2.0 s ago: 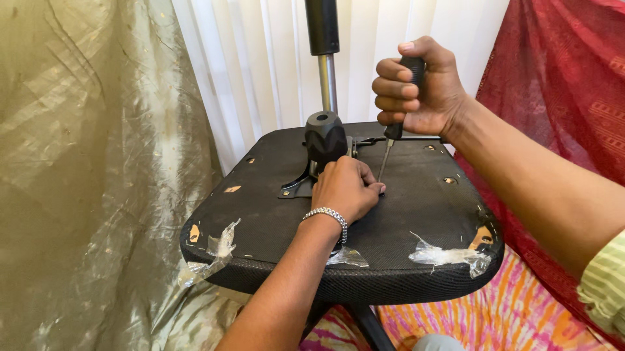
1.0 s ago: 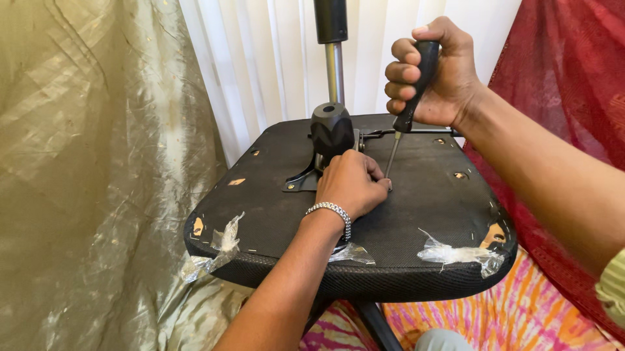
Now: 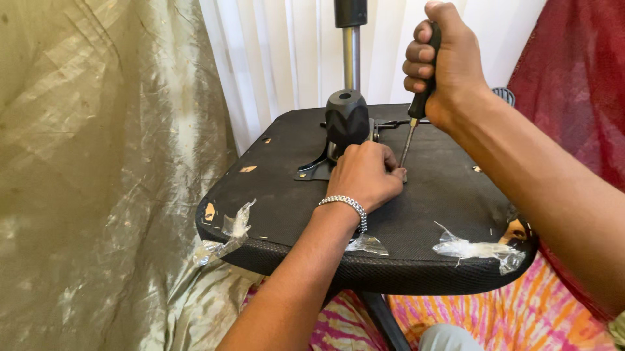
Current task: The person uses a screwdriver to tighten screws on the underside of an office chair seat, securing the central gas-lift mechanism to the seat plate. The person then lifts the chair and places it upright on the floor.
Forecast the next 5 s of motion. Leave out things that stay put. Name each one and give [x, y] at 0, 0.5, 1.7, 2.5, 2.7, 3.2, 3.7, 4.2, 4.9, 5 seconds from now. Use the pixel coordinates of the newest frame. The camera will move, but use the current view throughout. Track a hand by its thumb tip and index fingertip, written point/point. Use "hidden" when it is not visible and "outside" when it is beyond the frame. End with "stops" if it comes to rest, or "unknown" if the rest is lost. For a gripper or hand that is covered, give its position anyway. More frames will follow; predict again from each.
black-handled screwdriver: [420, 98] [419, 92] [403, 99] [422, 95] [412, 96] [412, 94] [399, 96] [415, 97] [424, 91] [428, 91]
right hand: [433, 9]/[430, 40] [417, 15]/[398, 27] [401, 17]/[411, 59] [433, 11]/[441, 21] [401, 7]/[442, 46] [401, 12]/[398, 19] [378, 12]/[400, 50] [428, 9]/[408, 19] [411, 78]/[420, 40] [410, 77]/[435, 44]

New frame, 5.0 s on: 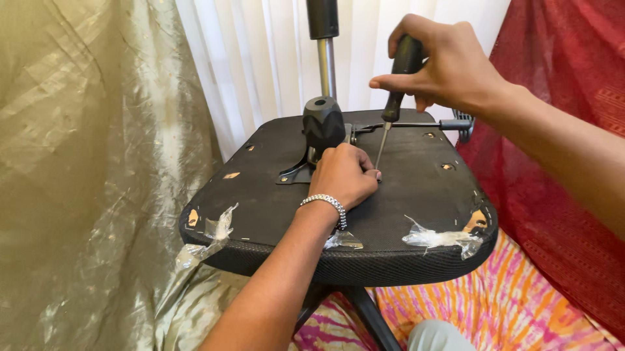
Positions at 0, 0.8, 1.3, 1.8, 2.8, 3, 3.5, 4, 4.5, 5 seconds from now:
black-handled screwdriver: [395, 98] [361, 102] [371, 103] [372, 105] [384, 97] [375, 102] [386, 99] [388, 103] [386, 100] [383, 106]
left hand: [375, 177]/[369, 178] [375, 177]/[369, 178] [380, 170]/[371, 169] [379, 169]/[369, 174] [371, 167]/[373, 167] stops
right hand: [378, 85]/[398, 55] [351, 94]/[343, 57] [340, 75]/[367, 44] [354, 23]/[387, 55] [376, 30]/[374, 53] [364, 34]/[382, 51] [388, 20]/[371, 36] [380, 26]/[407, 57] [390, 24]/[367, 24] [382, 7]/[386, 52]

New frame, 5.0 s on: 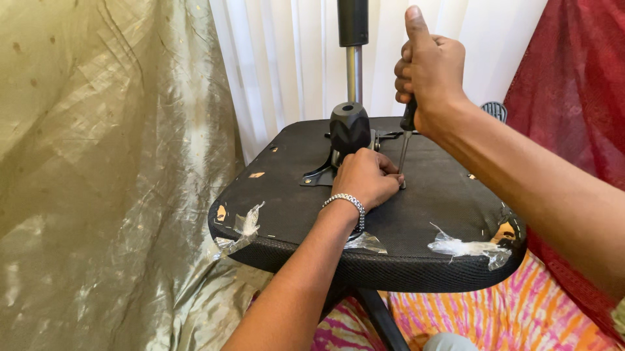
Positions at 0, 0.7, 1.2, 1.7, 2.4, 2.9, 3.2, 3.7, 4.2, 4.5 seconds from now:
black-handled screwdriver: [409, 113] [395, 110] [397, 109] [397, 107] [402, 105] [442, 112] [429, 169] [415, 162] [422, 159] [446, 154]
left hand: [401, 180]/[395, 174] [398, 176]/[392, 171] [399, 177]/[393, 172] [396, 177]/[392, 173] [398, 180]/[392, 176] [361, 150]/[373, 162] [306, 147]/[308, 162] [321, 172]/[309, 168] [328, 183]/[315, 175] [330, 177]/[314, 174]
right hand: [415, 17]/[416, 60] [383, 105]/[380, 55] [365, 90]/[390, 42] [393, 107]/[392, 46] [398, 102]/[388, 38] [442, 87]/[455, 55] [388, 169]/[403, 171] [393, 173]/[408, 165] [393, 168]/[412, 169] [397, 171]/[411, 171]

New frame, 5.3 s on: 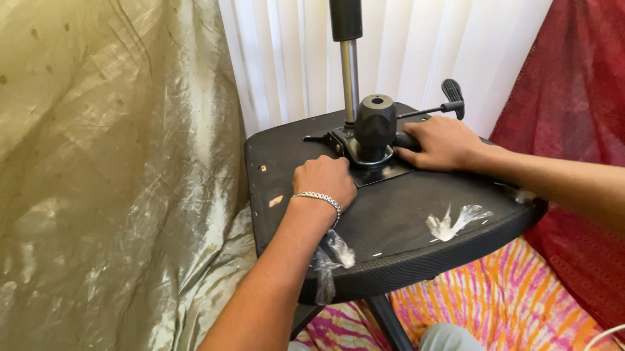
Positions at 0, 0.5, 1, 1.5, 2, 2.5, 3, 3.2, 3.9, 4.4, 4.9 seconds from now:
black-handled screwdriver: [449, 141] [450, 142] [453, 141] [450, 151] [452, 147] [466, 79] [437, 94] [439, 93] [430, 96] [433, 100] [432, 101]
left hand: [342, 176]/[340, 175] [355, 170]/[346, 174] [356, 172]/[346, 177] [332, 164]/[321, 169] [354, 164]/[332, 166] [336, 167]/[328, 164] [337, 170]/[329, 169] [338, 170]/[329, 167] [337, 172]/[328, 172] [337, 173]/[327, 172] [339, 177]/[337, 171]
right hand: [400, 153]/[415, 143] [399, 146]/[403, 131] [407, 149]/[408, 130] [418, 152]/[424, 156] [422, 149]/[425, 158] outside/[468, 29] [452, 20]/[445, 58] [455, 19]/[448, 58] [426, 30]/[408, 49] [438, 28]/[444, 49] [438, 16]/[433, 43]

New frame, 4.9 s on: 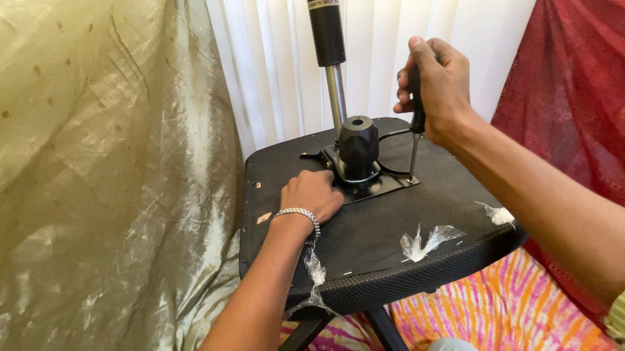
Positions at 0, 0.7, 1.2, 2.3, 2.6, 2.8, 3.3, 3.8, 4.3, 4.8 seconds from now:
black-handled screwdriver: [418, 119] [377, 145] [386, 146] [387, 146] [387, 147] [386, 147] [375, 138] [383, 142] [377, 150] [375, 155]
left hand: [331, 194]/[330, 188] [349, 196]/[353, 194] [369, 204]/[367, 202] [376, 208]/[366, 205] [376, 209]/[366, 205] [375, 209]/[366, 205] [377, 210]/[366, 206] [376, 204]/[367, 203] [377, 205]/[367, 204] [337, 178]/[324, 177]
right hand: [418, 38]/[415, 64] [371, 59]/[385, 91] [375, 64]/[391, 98] [372, 64]/[387, 99] [368, 64]/[385, 100] [366, 66]/[382, 102] [364, 71]/[361, 90] [372, 70]/[392, 102] [364, 75]/[360, 112] [347, 174]/[366, 166]

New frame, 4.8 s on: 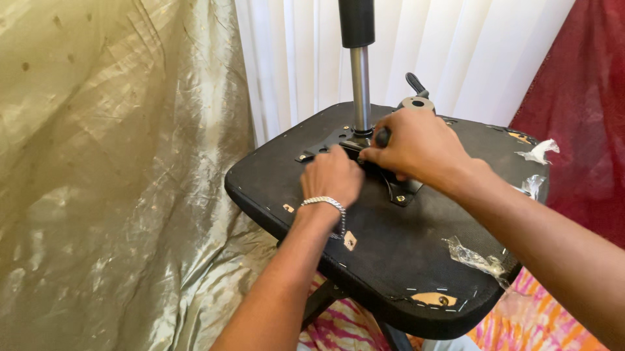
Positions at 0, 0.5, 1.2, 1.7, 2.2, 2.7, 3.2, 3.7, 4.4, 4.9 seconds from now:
black-handled screwdriver: [395, 142] [449, 184] [489, 172] [492, 160] [484, 134] [444, 146] [437, 141] [440, 147] [431, 142] [438, 144]
left hand: [353, 164]/[340, 162] [318, 168]/[309, 163] [345, 195]/[342, 185] [390, 204]/[380, 198] [400, 208]/[395, 195] [405, 208]/[406, 200] [401, 209]/[405, 199] stops
right hand: [365, 159]/[385, 153] [392, 189]/[383, 181] [420, 175]/[413, 164] [436, 161]/[430, 158] [449, 107]/[447, 106] [459, 74]/[458, 106] [453, 71]/[444, 109] [463, 74]/[456, 110] [438, 141]/[426, 87] [433, 131]/[432, 76]

